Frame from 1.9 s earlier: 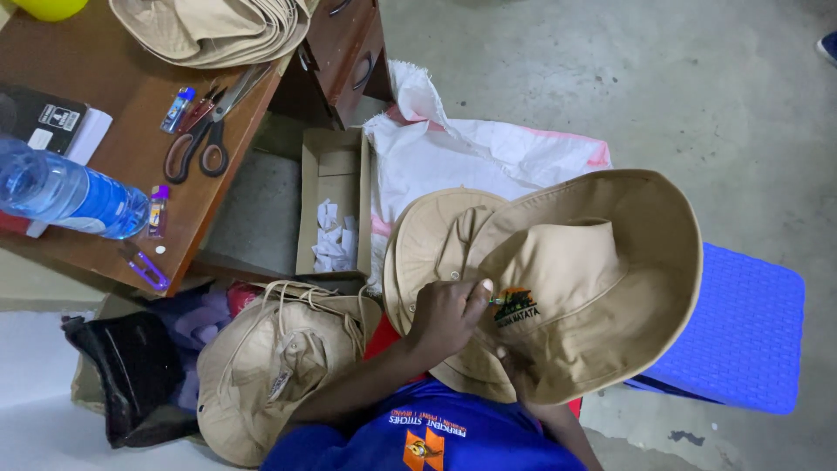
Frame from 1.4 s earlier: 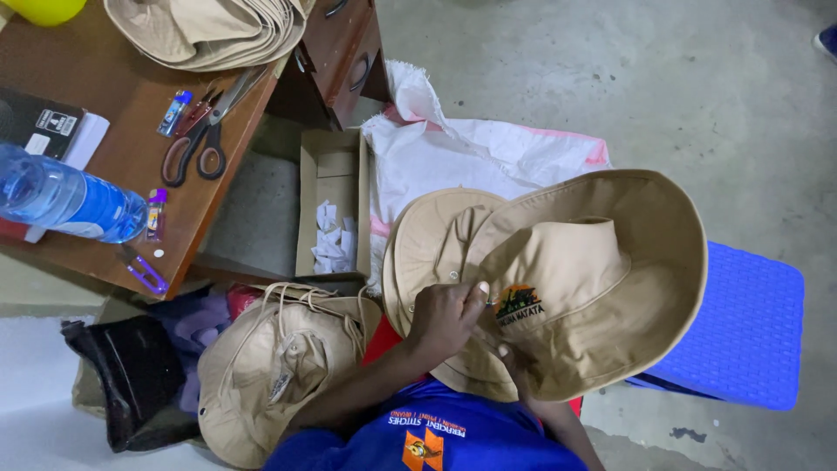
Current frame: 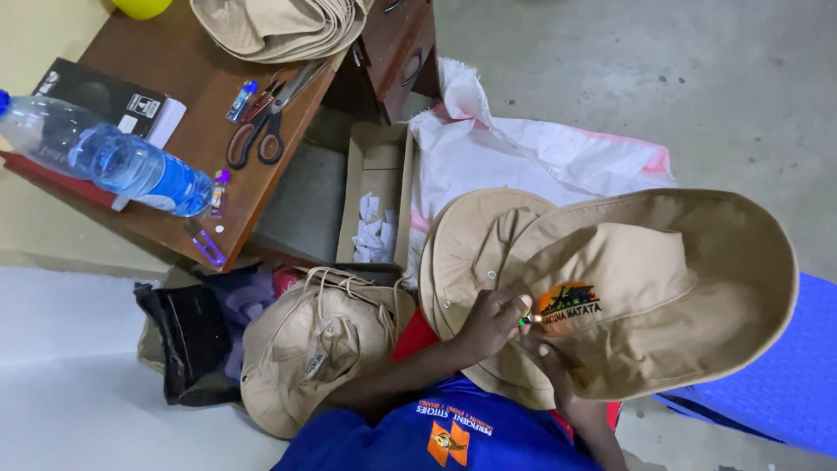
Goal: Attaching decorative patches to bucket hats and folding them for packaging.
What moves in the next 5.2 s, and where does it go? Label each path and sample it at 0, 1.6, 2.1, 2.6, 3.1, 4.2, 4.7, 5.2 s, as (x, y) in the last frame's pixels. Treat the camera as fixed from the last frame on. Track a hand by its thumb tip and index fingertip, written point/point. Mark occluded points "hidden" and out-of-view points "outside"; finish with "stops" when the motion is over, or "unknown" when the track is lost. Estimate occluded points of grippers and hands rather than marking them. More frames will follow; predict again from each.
khaki bucket hat with embroidered patch: (641, 290) (612, 262) (631, 217) (536, 270) (542, 279) (546, 273) (541, 279) (547, 290)
green lighter: (524, 321) (410, 191) (254, 177) (255, 186) stops
white backing paper: hidden hidden (598, 264) (542, 282) (533, 301) (548, 306) (523, 311) (540, 323)
left hand: (527, 301)/(526, 323) (422, 201)/(411, 178) (261, 183)/(242, 171) (519, 274)/(537, 248) (534, 290)/(535, 287) (538, 290)/(530, 297) (495, 261)/(494, 269) (546, 293)/(540, 302)
right hand: (540, 346)/(524, 327) (589, 419)/(587, 411) (587, 329)/(585, 295) (512, 357)/(505, 315) (540, 312)/(534, 292) (579, 271)/(570, 276) (600, 285)/(593, 289) (634, 316)/(649, 288)

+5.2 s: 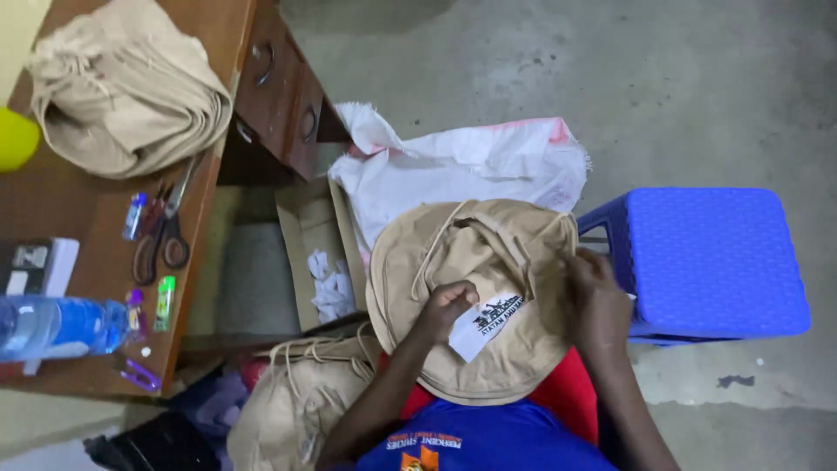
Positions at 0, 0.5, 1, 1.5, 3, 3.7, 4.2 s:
khaki bucket hat with embroidered patch: (473, 294) (473, 289) (473, 287) (511, 241) (241, 322) (298, 413) (298, 413)
white backing paper: (481, 327) (469, 327) (473, 321) (372, 287) hidden (356, 372) (487, 304)
torn white paper scrap: hidden hidden hidden (527, 281) (528, 318) (483, 331) hidden
left hand: (477, 297)/(475, 307) (461, 287)/(465, 301) (471, 303)/(470, 304) (357, 263)/(358, 275) (283, 424)/(294, 405) (376, 337)/(379, 345) (494, 318)/(499, 281)
right hand: (559, 289)/(561, 259) (471, 325)/(470, 300) (480, 311)/(485, 302) (532, 272)/(539, 265) (513, 275)/(510, 291) (473, 277)/(467, 294) (483, 270)/(457, 265)

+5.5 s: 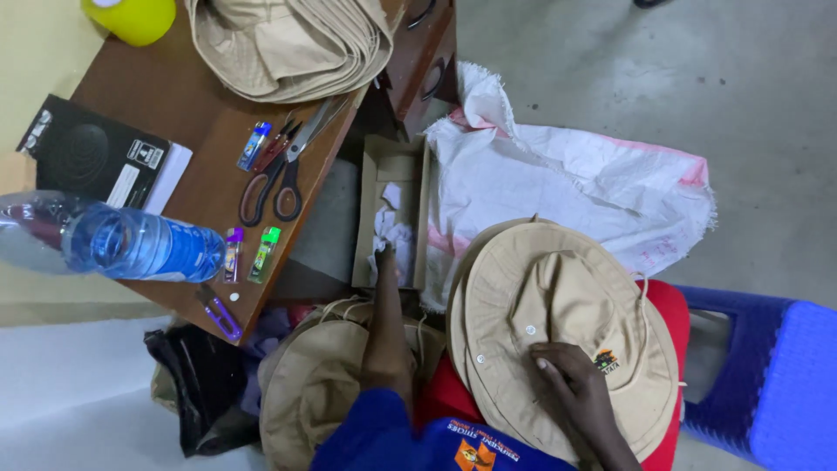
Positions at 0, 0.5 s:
left hand: (388, 230)/(374, 251) (586, 389)/(606, 353)
right hand: (542, 366)/(533, 356) (640, 375)/(662, 358)

